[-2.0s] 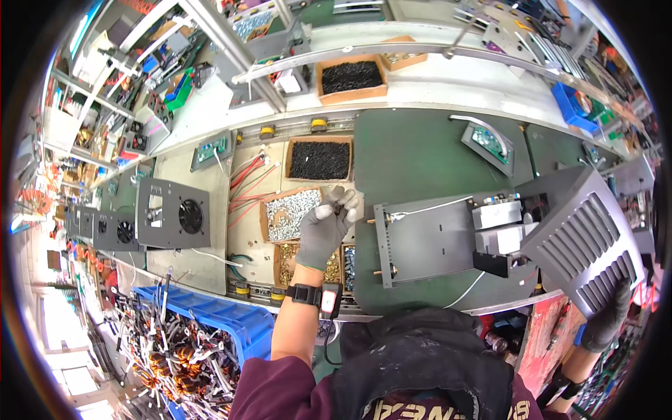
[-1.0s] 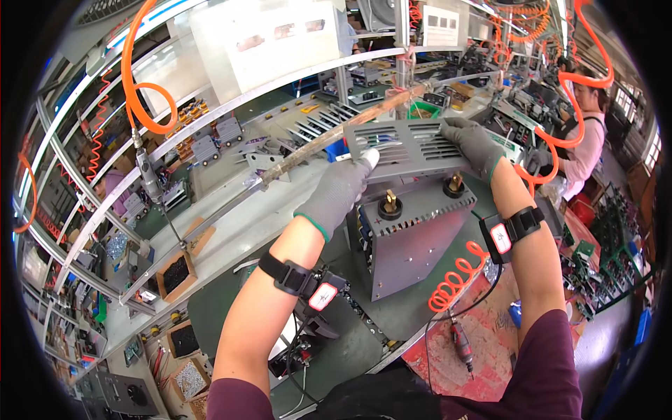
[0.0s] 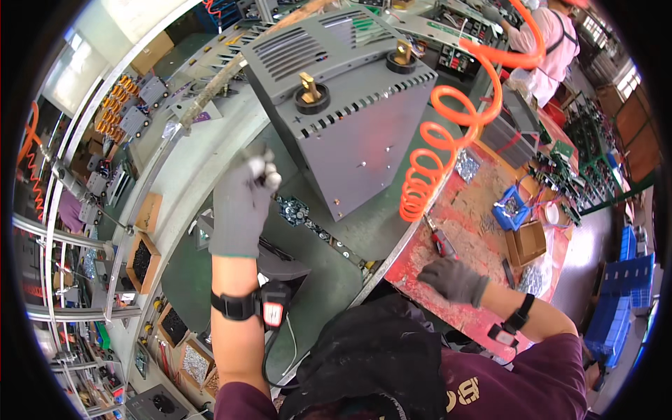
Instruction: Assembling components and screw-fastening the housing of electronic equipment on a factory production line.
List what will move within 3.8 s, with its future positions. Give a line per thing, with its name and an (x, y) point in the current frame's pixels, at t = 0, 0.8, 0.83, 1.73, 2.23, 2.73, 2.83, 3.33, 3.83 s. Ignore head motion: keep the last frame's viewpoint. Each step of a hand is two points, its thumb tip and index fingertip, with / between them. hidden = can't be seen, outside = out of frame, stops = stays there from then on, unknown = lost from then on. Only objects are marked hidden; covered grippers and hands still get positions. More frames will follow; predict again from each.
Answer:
red pneumatic screwdriver: (442, 244) (425, 256) (421, 255) (436, 276) (459, 171) (444, 148) (443, 150) (438, 149) (429, 215)
left hand: (256, 151)/(266, 145) (321, 247)/(331, 241) (317, 243)/(330, 238) (310, 180)/(328, 190) (273, 64)/(286, 65) (266, 60)/(288, 63) (267, 61)/(289, 63) (271, 59)/(293, 60) (248, 142)/(264, 132)
right hand: (434, 287)/(420, 277) (420, 270)/(419, 248) (417, 274)/(416, 247) (431, 276)/(402, 262) (462, 170)/(434, 163) (418, 135)/(421, 142) (415, 132)/(418, 143) (404, 145)/(407, 136) (406, 247)/(386, 172)

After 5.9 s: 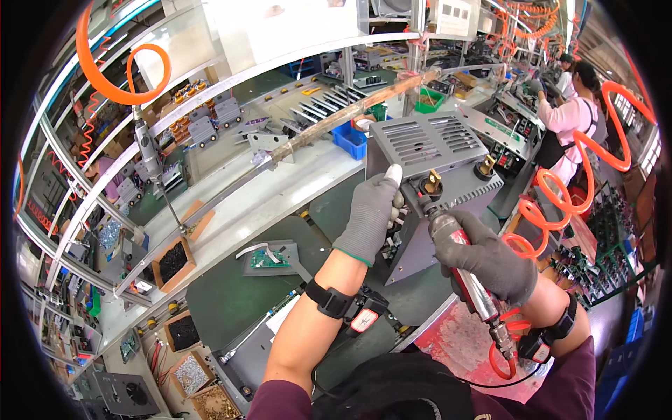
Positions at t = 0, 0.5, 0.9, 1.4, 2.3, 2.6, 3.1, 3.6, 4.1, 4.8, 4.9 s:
gray louvered metal panel: (428, 141) (428, 141) (428, 141) (428, 141) (428, 141) (428, 141) (428, 141) (428, 141) (429, 143) (513, 287) (507, 273)
gray welder chassis with green circuit board: (430, 210) (430, 210) (430, 210) (430, 210) (430, 210) (430, 210) (430, 210) (430, 210) (439, 209) (462, 252) (456, 243)
red pneumatic screwdriver: (462, 257) (459, 283) (458, 299) (456, 310) (497, 309) (548, 236) (531, 210) (529, 209) (516, 281) hidden hidden
left hand: (396, 166)/(398, 189) (373, 217)/(379, 203) (367, 215)/(377, 218) (383, 228)/(382, 236) (431, 221)/(429, 219) (363, 162)/(363, 164) (404, 173)/(400, 173) (413, 173)/(409, 172) (411, 160)/(417, 160) (502, 300)/(489, 267) (497, 290)/(486, 258)
right hand: (440, 251)/(441, 224) (434, 292)/(437, 244) (437, 318)/(427, 265) (437, 337)/(421, 279) (479, 341)/(466, 268) (529, 246)/(518, 209) (513, 218)/(503, 196) (509, 216)/(504, 188) (509, 272)/(505, 270) (489, 298)/(489, 291) (487, 286)/(485, 279)

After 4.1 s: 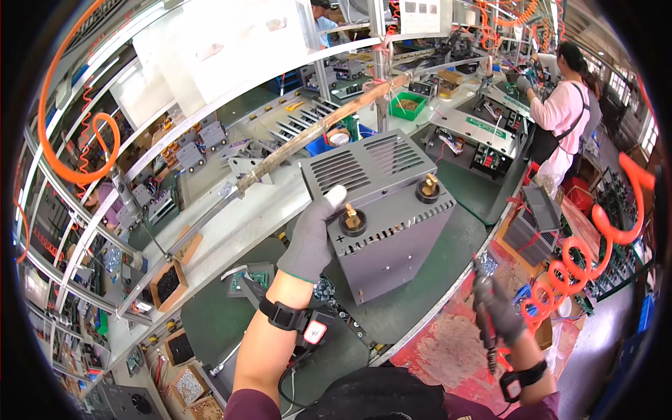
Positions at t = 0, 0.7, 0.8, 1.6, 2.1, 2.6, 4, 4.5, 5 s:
gray louvered metal panel: (368, 166) (487, 308) (480, 294) (418, 310) hidden hidden hidden hidden hidden
gray welder chassis with green circuit board: (383, 236) (429, 272) (422, 263) (367, 249) stops
red pneumatic screwdriver: (486, 304) hidden hidden (461, 351) (461, 351) (461, 351) (468, 341) (443, 307) (406, 286)
left hand: (339, 191)/(354, 187) (434, 344)/(434, 301) (430, 333)/(430, 291) (373, 351)/(366, 330) (227, 400)/(235, 395) (200, 357)/(193, 351) (247, 339)/(253, 327) (375, 305)/(386, 325) (371, 296)/(385, 320)
right hand: (480, 294)/(478, 290) (472, 313)/(474, 305) (468, 302)/(468, 293) (468, 242)/(462, 234) (474, 245)/(471, 236) (438, 342)/(443, 329) (475, 331)/(474, 331) (486, 288)/(474, 261) (439, 285)/(442, 250)

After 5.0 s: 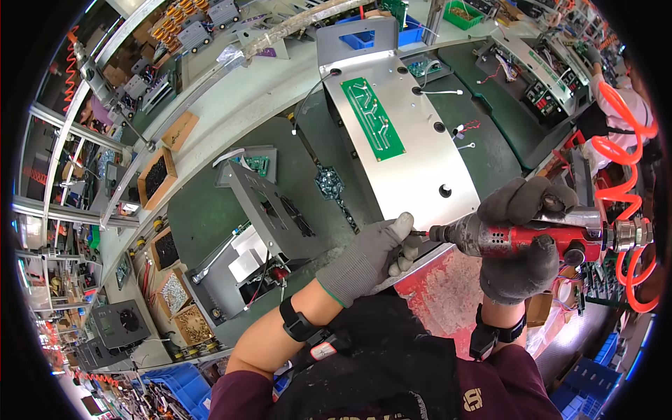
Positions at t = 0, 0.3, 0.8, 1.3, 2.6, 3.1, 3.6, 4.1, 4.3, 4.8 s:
red pneumatic screwdriver: (514, 237) (514, 241) (522, 257) (555, 260) (471, 227) (437, 239) (465, 255) (484, 255) (478, 259) (504, 247)
left hand: (406, 214)/(415, 249) (419, 218)/(418, 256) (420, 217)/(426, 247) (414, 217)/(430, 241) (397, 234)/(399, 251) (399, 233)/(401, 252) (385, 223)/(397, 225) (396, 218)/(406, 238) (397, 216)/(411, 242) (403, 216)/(424, 243)
right hand: (547, 248)/(550, 192) (541, 259)/(547, 194) (539, 281)/(555, 221) (549, 283)/(557, 231) (474, 230)/(487, 196) (417, 241)/(437, 215) (495, 267)/(506, 207) (519, 271)/(528, 210) (505, 274)/(517, 216) (531, 268)/(541, 214)

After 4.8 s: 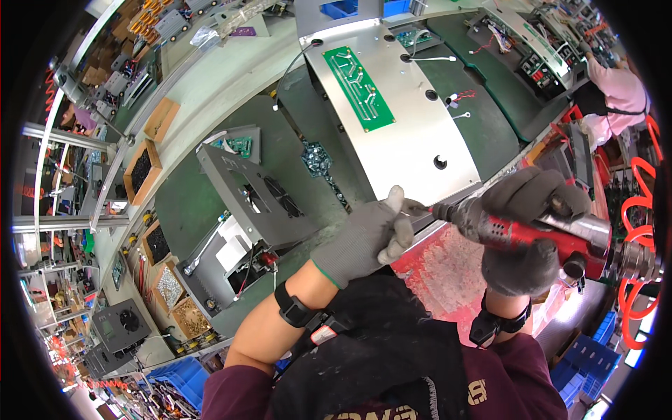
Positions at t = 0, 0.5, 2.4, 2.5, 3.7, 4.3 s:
red pneumatic screwdriver: (517, 231) (532, 219) (532, 177) (541, 185) hidden (463, 280)
left hand: (395, 191)/(420, 220) (418, 184)/(434, 204) (381, 223)/(385, 232) (375, 229)/(382, 234) (182, 270)/(182, 268) (178, 267)/(178, 266)
right hand: (544, 254)/(553, 190) (566, 235)/(569, 176) (534, 159)/(536, 137) (545, 172)/(543, 148) (472, 277)/(484, 260) (452, 290)/(462, 278)

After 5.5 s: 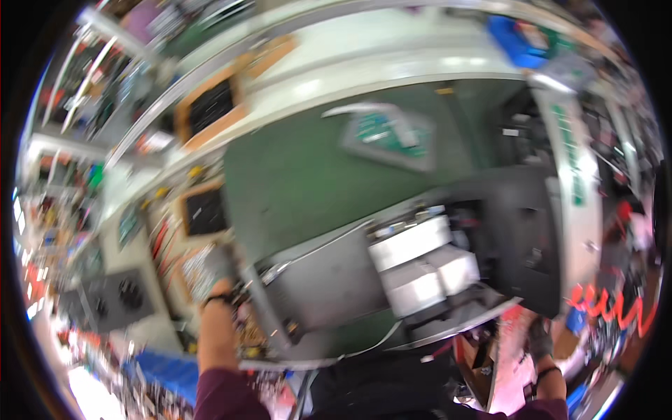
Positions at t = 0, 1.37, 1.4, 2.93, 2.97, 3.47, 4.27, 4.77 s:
red pneumatic screwdriver: hidden (582, 353) (583, 351) (594, 316) (593, 314) (615, 304) (640, 281) (645, 282)
control panel with orange knobs and ribbon cable: (570, 113) (570, 113) (570, 113) (548, 98) (548, 95) (639, 166) (646, 277) hidden
left hand: (235, 255)/(231, 257) (604, 290)/(593, 300) (604, 289)/(593, 299) (568, 118)/(561, 114) (566, 113)/(560, 109) (638, 154)/(633, 153) unknown
right hand: (527, 342)/(530, 326) (587, 367)/(569, 343) (588, 365)/(569, 342) (593, 316)/(583, 312) (593, 316)/(584, 312) (619, 306)/(610, 294) (640, 291)/(635, 271) (645, 288)/(642, 267)

